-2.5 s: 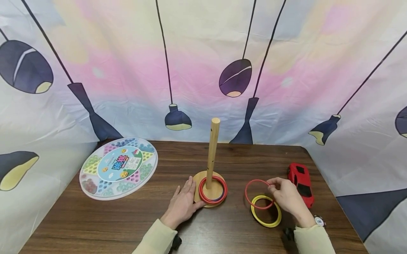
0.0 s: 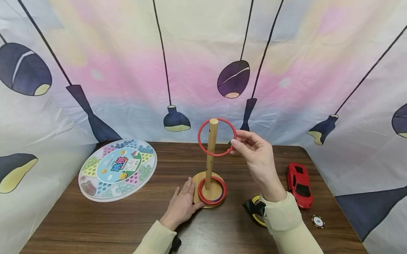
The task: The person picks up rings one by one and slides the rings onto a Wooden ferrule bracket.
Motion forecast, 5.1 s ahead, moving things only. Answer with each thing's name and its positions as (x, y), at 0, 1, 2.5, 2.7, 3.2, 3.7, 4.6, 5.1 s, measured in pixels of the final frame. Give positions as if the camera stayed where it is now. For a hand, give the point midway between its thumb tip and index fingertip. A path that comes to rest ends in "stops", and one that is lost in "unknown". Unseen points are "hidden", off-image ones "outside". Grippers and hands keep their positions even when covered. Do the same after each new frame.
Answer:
red plastic ring: (217, 137) (213, 183) (211, 189) stops
right hand: (229, 138) (218, 176) (216, 181) (216, 181) (222, 181) (245, 189) (259, 201) (259, 201)

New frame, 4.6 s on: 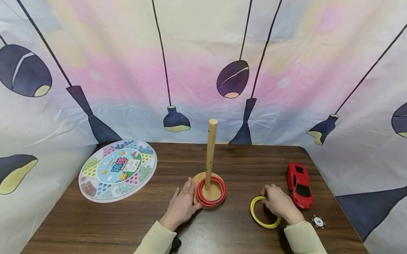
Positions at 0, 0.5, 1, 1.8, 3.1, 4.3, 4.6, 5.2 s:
yellow plastic ring: (265, 211) (262, 209) (261, 209) (261, 208) (253, 199) (244, 158) (240, 150) (223, 136)
right hand: (259, 201) (259, 201) (260, 200) (259, 199) (255, 190) (254, 157) (250, 151) (234, 142)

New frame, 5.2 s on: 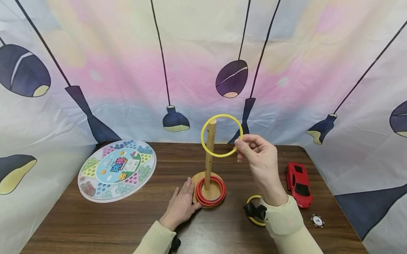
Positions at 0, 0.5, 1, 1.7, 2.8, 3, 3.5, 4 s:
yellow plastic ring: (222, 135) (214, 140) (211, 173) (210, 187) stops
right hand: (234, 141) (224, 145) (218, 171) (215, 184) (218, 185) (222, 184) (240, 189) (247, 198)

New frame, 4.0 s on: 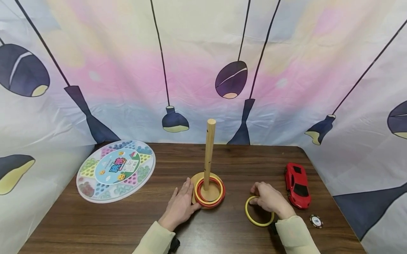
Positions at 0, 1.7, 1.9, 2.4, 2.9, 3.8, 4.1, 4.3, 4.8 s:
yellow plastic ring: (259, 211) (255, 209) (253, 208) (248, 198) (248, 184) (247, 156) (242, 150) (241, 145) (227, 138)
right hand: (246, 199) (251, 198) (251, 197) (249, 189) (252, 176) (257, 157) (253, 152) (250, 149) (240, 142)

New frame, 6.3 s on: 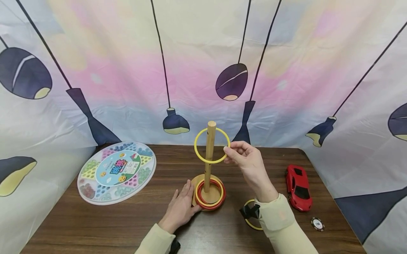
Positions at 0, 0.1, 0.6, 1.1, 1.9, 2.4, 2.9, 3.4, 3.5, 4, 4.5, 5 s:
yellow plastic ring: (212, 145) (211, 150) (211, 172) (210, 188) (210, 190) stops
right hand: (221, 149) (220, 152) (217, 170) (215, 183) (216, 185) (215, 185) (221, 183) (235, 194) (238, 198) (246, 205) stops

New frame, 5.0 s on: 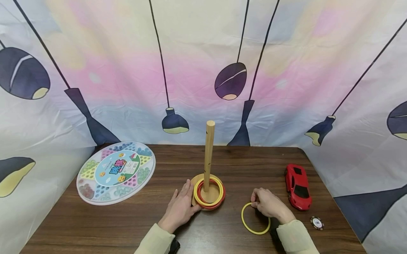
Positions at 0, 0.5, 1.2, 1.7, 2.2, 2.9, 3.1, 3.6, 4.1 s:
yellow plastic ring: (256, 218) (252, 216) (252, 215) (248, 207) (245, 184) (236, 149) (232, 143) (216, 135) (210, 158)
right hand: (248, 205) (247, 204) (247, 202) (246, 195) (250, 175) (248, 150) (244, 144) (228, 138) (219, 156)

